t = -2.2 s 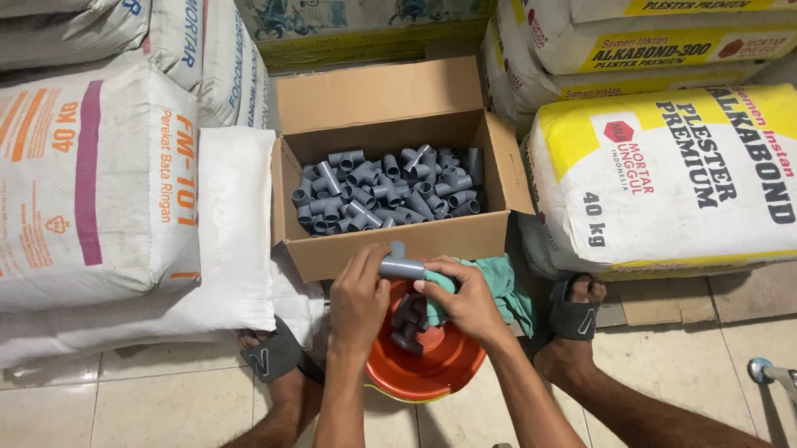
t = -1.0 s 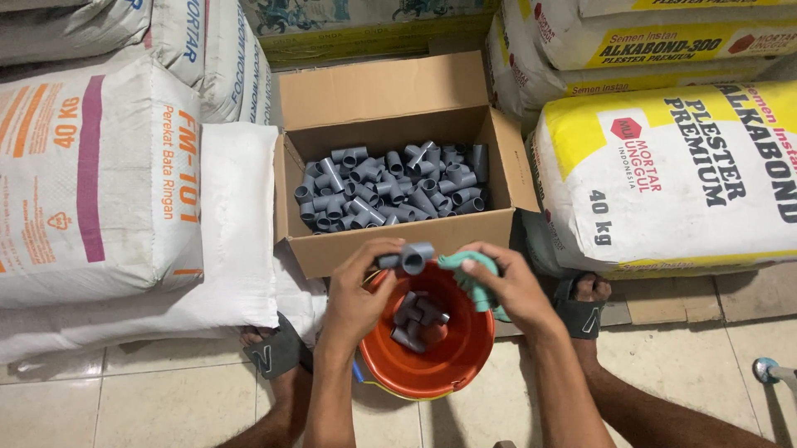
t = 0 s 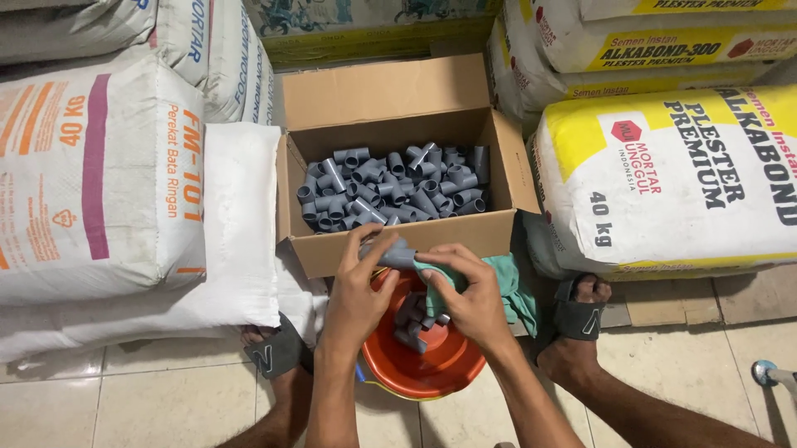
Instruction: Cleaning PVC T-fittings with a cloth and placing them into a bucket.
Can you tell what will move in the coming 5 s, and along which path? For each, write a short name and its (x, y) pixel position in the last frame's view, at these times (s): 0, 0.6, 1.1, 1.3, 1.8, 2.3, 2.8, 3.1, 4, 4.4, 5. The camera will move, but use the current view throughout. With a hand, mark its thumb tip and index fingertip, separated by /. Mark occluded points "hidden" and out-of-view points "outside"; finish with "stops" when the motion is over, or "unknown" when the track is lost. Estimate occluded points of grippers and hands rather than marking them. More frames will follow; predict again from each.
grey PVC T-fitting: (394, 254) (397, 261) (419, 258) (412, 262) (381, 241) (411, 236) (405, 235) (412, 241) (406, 256) (421, 252) (425, 254)
green cloth: (479, 285) (484, 283) (488, 283) (487, 280) (463, 277) (478, 272) (483, 279) (476, 280) (489, 279) stops
left hand: (395, 272)/(400, 237) (405, 282)/(390, 228) (398, 274)/(419, 233) (411, 280)/(418, 240) (363, 259)/(379, 239) (420, 259)/(403, 249) (414, 254)/(399, 251) (415, 256)/(396, 236) (408, 271)/(405, 244) (402, 255)/(404, 240) (427, 273)/(419, 252)
right hand: (423, 271)/(416, 253) (422, 279)/(414, 261) (430, 273)/(429, 256) (447, 269)/(439, 253) (453, 269)/(445, 260) (438, 259)/(445, 248) (428, 263)/(424, 246) (435, 263)/(447, 245) (429, 273)/(426, 254) (449, 264)/(447, 247) (442, 269)/(442, 250)

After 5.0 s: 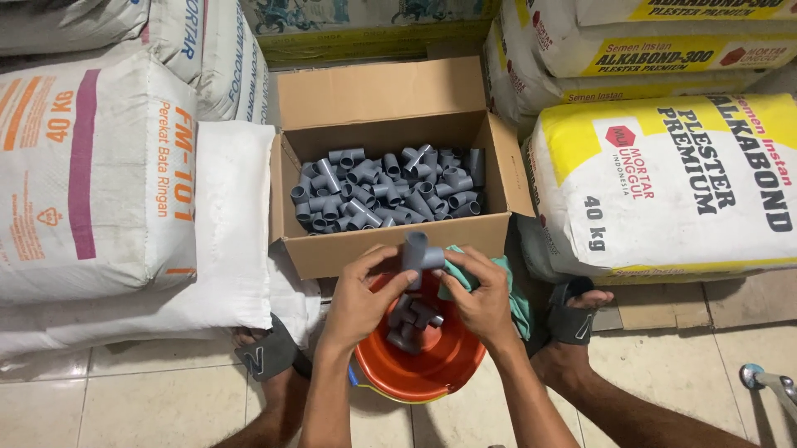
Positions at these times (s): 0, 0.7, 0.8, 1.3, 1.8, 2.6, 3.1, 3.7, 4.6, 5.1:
grey PVC T-fitting: (418, 256) (418, 261) (414, 259) (409, 265) (371, 242) (399, 259) (406, 270) (395, 261) (397, 273) (406, 273)
green cloth: (483, 276) (479, 275) (479, 273) (479, 277) (476, 259) (480, 279) (476, 277) (477, 274) (478, 280) (483, 279)
left hand: (420, 275)/(413, 254) (384, 255)/(399, 231) (389, 250)/(406, 266) (396, 265)/(410, 271) (384, 262)/(367, 234) (415, 273)/(402, 245) (420, 281)/(411, 261) (414, 275)/(400, 262) (411, 288)/(401, 270) (414, 283)/(408, 269)
right hand: (436, 271)/(436, 252) (437, 271)/(433, 253) (441, 267)/(436, 249) (437, 272)/(429, 257) (474, 249)/(470, 235) (433, 262)/(432, 252) (439, 267)/(450, 246) (424, 274)/(425, 252) (429, 280)/(425, 258) (435, 276)/(434, 253)

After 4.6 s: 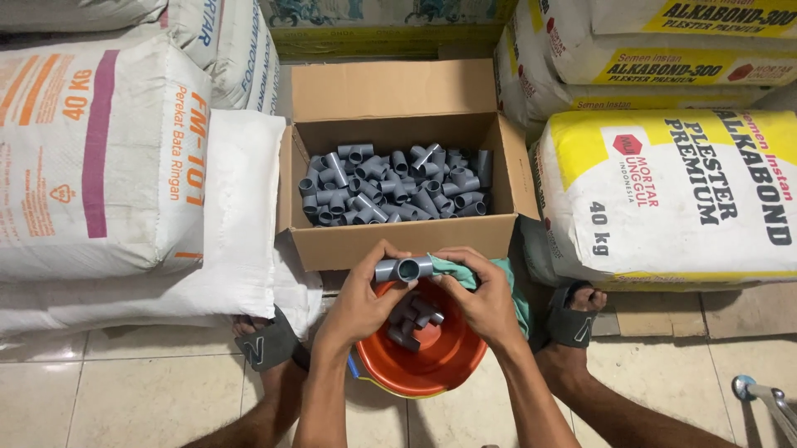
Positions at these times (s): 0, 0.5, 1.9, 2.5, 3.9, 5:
grey PVC T-fitting: (403, 269) (412, 269) (416, 252) (420, 260) (410, 267) (420, 254)
green cloth: (483, 279) (488, 279) (489, 280) (471, 259) (492, 285) (473, 271)
left hand: (417, 284)/(408, 265) (420, 279)/(415, 266) (420, 259)/(407, 235) (436, 271)/(430, 237) (386, 239)/(435, 233) (425, 261)/(414, 248)
right hand: (434, 277)/(432, 255) (440, 273)/(440, 251) (439, 270)/(438, 252) (453, 258)/(451, 245) (428, 275)/(427, 260) (443, 271)/(441, 249)

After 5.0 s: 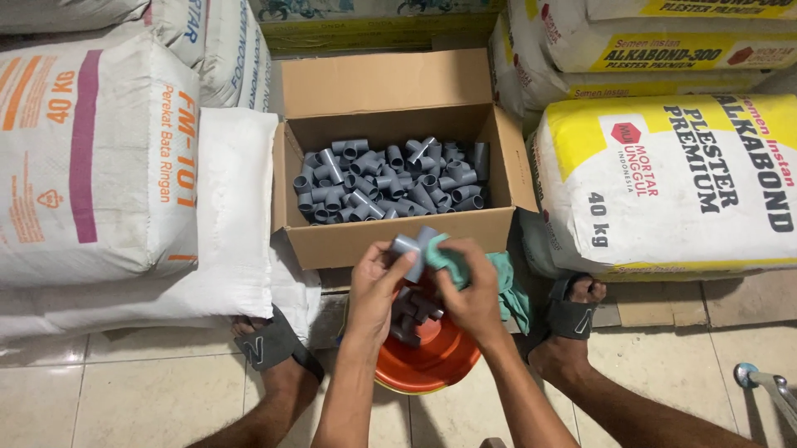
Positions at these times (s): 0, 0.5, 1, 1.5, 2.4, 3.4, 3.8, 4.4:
grey PVC T-fitting: (415, 251) (416, 248) (418, 252) (407, 241) (409, 283) (414, 300) (415, 304) hidden
green cloth: (470, 266) (474, 271) (483, 273) (483, 280) (527, 252) (548, 257) (542, 259) (536, 259)
left hand: (420, 258)/(409, 245) (405, 248)/(397, 235) (425, 262)/(425, 249) (400, 248)/(404, 237) (409, 296)/(406, 283) (425, 316)/(423, 304) (412, 312)/(414, 291) (440, 337)/(428, 316)
right hand: (439, 268)/(436, 245) (447, 262)/(448, 245) (444, 264)/(446, 249) (422, 277)/(420, 261) (553, 226)/(570, 210) (587, 230)/(602, 221) (576, 229)/(590, 218) (573, 229)/(584, 220)

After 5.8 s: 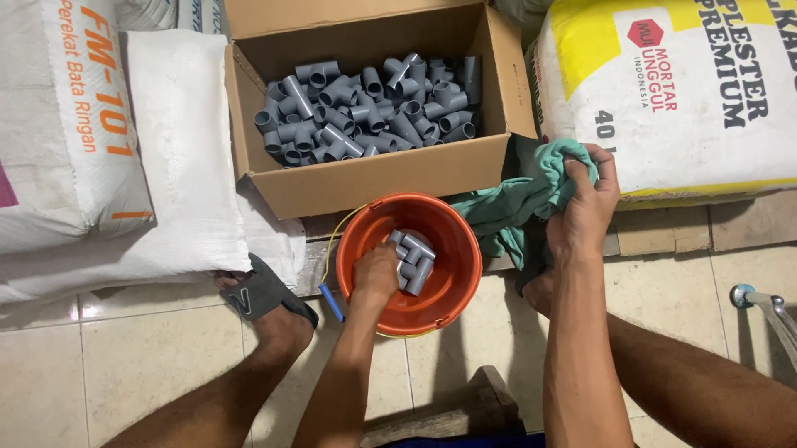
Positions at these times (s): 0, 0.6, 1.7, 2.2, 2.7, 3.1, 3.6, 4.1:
green cloth: (528, 195) (518, 196) (518, 199) (517, 200) (521, 196) (520, 193) (496, 186) (464, 172)
left hand: (390, 275)/(390, 254) (378, 260)/(388, 263) (373, 280)/(411, 239) (427, 276)/(410, 230) (413, 251)/(402, 242) (337, 126)/(326, 117) (364, 130)/(362, 105) (370, 114)/(351, 82)
right hand: (564, 157)/(578, 143) (546, 158)/(560, 143) (544, 164)/(556, 151) (543, 167)/(553, 155) (552, 159)/(563, 144) (550, 160)/(563, 146) (506, 157)/(516, 143) (467, 159)/(475, 150)

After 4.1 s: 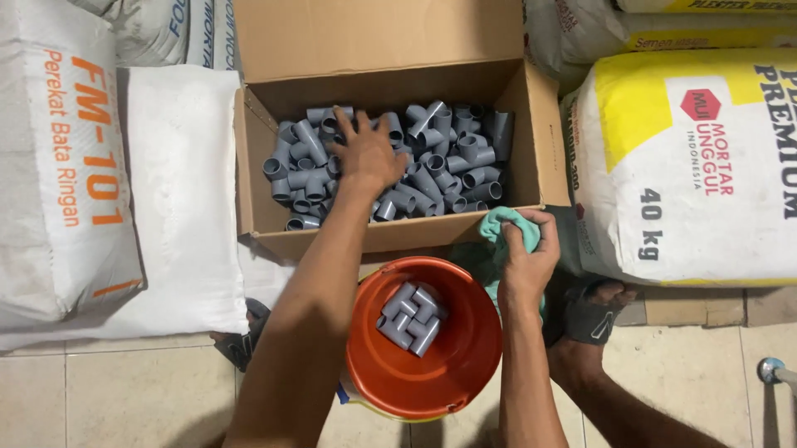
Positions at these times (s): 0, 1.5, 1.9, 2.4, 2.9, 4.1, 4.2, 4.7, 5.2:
green cloth: (503, 239) (518, 237) (566, 259) (592, 306) (629, 395) (553, 394) (557, 418) outside outside
grey PVC T-fitting: hidden (384, 118) (395, 238) (400, 364) outside outside outside (503, 409) outside
left hand: (403, 159)/(384, 120) (397, 128)/(395, 103) (363, 254)/(372, 197) (404, 418)/(382, 313) outside/(500, 446) outside outside outside/(480, 347) outside/(535, 401)
right hand: (507, 224)/(518, 216) (521, 221)/(530, 216) (594, 219)/(615, 200) (677, 317)/(641, 264) (747, 413)/(724, 396) outside outside outside outside

